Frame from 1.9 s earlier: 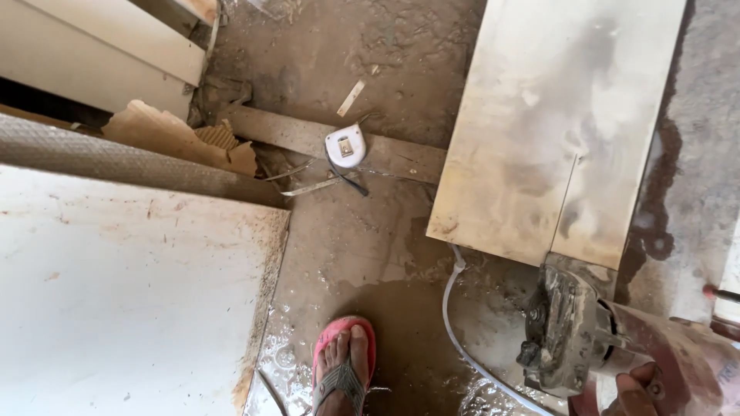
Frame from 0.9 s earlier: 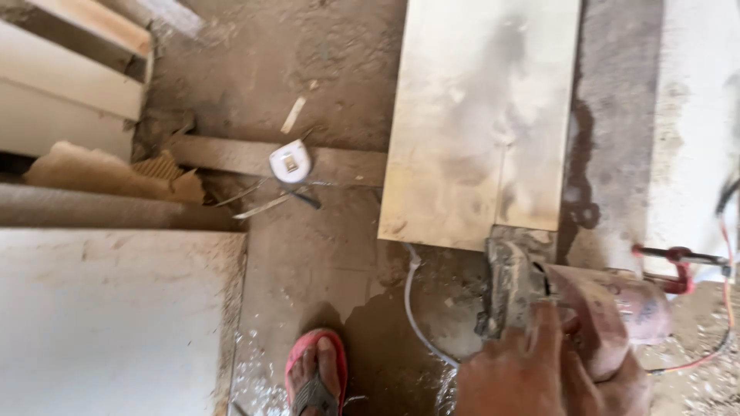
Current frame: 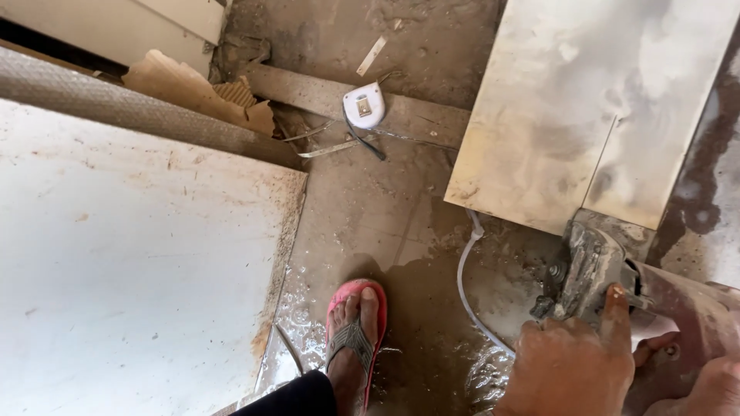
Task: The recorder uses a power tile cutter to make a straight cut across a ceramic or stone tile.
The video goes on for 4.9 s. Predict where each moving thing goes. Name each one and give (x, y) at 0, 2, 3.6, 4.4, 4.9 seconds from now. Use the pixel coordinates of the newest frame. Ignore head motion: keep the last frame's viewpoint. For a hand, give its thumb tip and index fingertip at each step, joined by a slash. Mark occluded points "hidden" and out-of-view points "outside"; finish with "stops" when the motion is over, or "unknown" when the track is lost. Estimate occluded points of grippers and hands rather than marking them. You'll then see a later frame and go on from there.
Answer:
maroon power tile cutter: (653, 306) outside (690, 344) (680, 329) hidden
white and blue tape measure: (363, 106) (363, 106) (363, 106) (363, 106) (394, 73)
translucent water hose: (468, 310) (468, 310) (468, 310) (491, 319) (493, 304)
left hand: (639, 363)/(614, 293) (673, 330)/(678, 304) outside (499, 231)/(478, 225) (410, 103)/(382, 44)
right hand: (728, 388)/(669, 332) outside (708, 365)/(720, 333) outside/(711, 325) unknown

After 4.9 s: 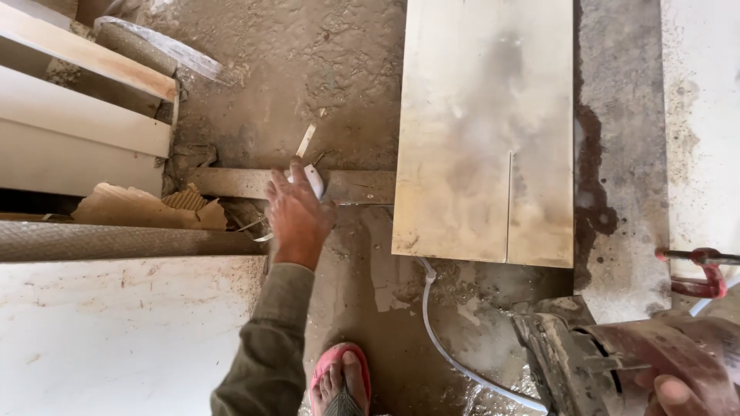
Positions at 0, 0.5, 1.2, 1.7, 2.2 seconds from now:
maroon power tile cutter: hidden hidden (685, 389) (674, 388) (654, 391)
white and blue tape measure: (310, 181) (322, 176) outside (704, 394) (380, 285)
left hand: (328, 201)/(293, 164) (335, 195)/(308, 157) outside/(624, 393) (618, 414)/(567, 338) (391, 295)/(372, 297)

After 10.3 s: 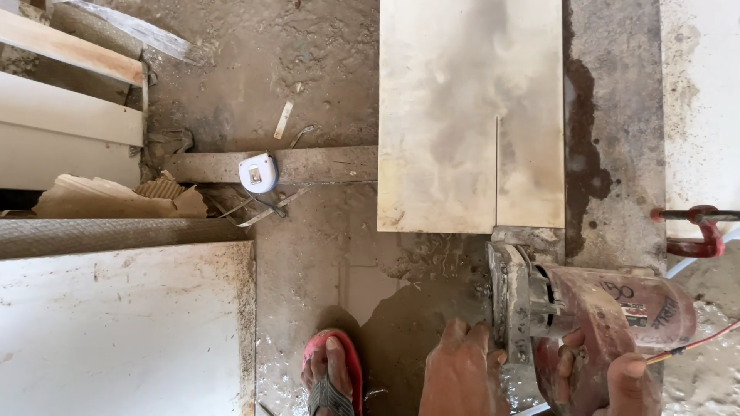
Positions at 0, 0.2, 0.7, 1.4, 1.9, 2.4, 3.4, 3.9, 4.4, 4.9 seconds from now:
maroon power tile cutter: (580, 310) (582, 310) (578, 307) (562, 314) (581, 305) (588, 294) (581, 287) (578, 283) (582, 276) (584, 274)
translucent water hose: (532, 410) (542, 413) (541, 413) (527, 410) (529, 406) (530, 397) (533, 395) (526, 392) (532, 388) (532, 387)
left hand: (489, 364)/(487, 345) (508, 373)/(487, 337) (518, 377)/(492, 333) (510, 365)/(485, 321) (513, 365)/(484, 318) (506, 352)/(489, 312) (506, 350)/(491, 314) (504, 346)/(488, 307) (494, 343)/(485, 303) (495, 340)/(487, 299)
right hand: (643, 362)/(579, 337) (616, 370)/(566, 343) (580, 375)/(552, 350) (598, 372)/(574, 342) (638, 350)/(580, 328) (636, 335)/(570, 324) unknown

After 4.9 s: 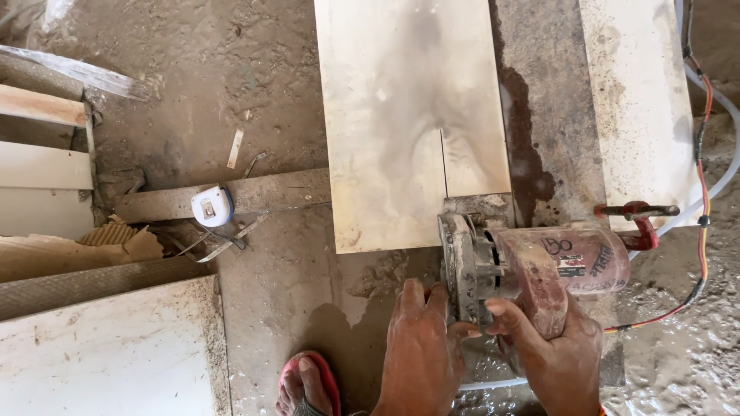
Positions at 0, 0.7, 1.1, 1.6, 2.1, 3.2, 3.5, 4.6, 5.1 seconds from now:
maroon power tile cutter: (527, 266) (525, 262) (522, 261) (525, 259) (525, 260) (512, 263) (515, 258) (517, 255) (524, 245)
translucent water hose: (491, 385) (489, 380) (488, 381) (491, 381) (493, 381) (475, 404) (471, 405) (704, 220) (708, 221)
left hand: (453, 343)/(442, 303) (459, 331)/(443, 296) (458, 331)/(442, 298) (464, 328)/(438, 286) (464, 324)/(440, 294) (448, 335)/(436, 316) (437, 321)/(436, 306) (494, 327)/(438, 270) (494, 313)/(432, 259)
right hand: (501, 300)/(510, 284) (503, 288)/(509, 291) (493, 288)/(503, 293) (496, 283)/(503, 294) (496, 283)/(500, 289) (506, 280)/(513, 266) (504, 276)/(511, 263) (496, 277)/(501, 284) (498, 268)/(501, 277)

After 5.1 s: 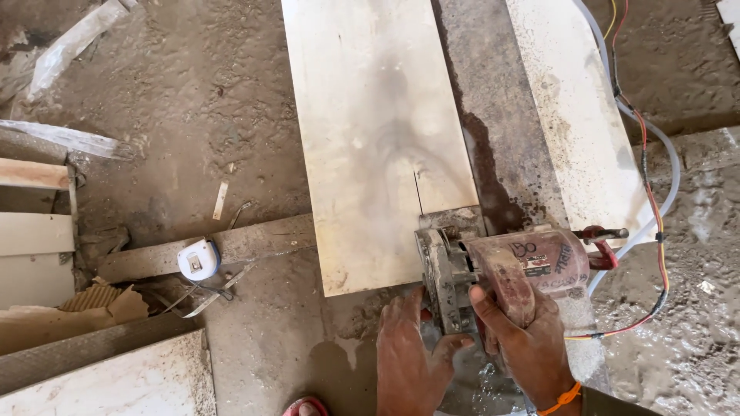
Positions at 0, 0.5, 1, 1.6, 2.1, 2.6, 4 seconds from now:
translucent water hose: (642, 233) (476, 414) (479, 415) outside outside outside outside
red and yellow power cord: (661, 257) (661, 257) (661, 257) (661, 257) (661, 257) (661, 257) (664, 283)
left hand: (479, 334)/(417, 289) (478, 337)/(420, 290) (473, 334)/(417, 286) (469, 334)/(426, 286) (482, 330)/(422, 286) (467, 322)/(413, 287) (483, 314)/(416, 284)
right hand: (477, 291)/(481, 300) (476, 289)/(480, 303) (473, 288)/(480, 304) (470, 288)/(480, 304) (470, 287)/(480, 299) (469, 303)/(488, 292) (608, 306)/(594, 299)

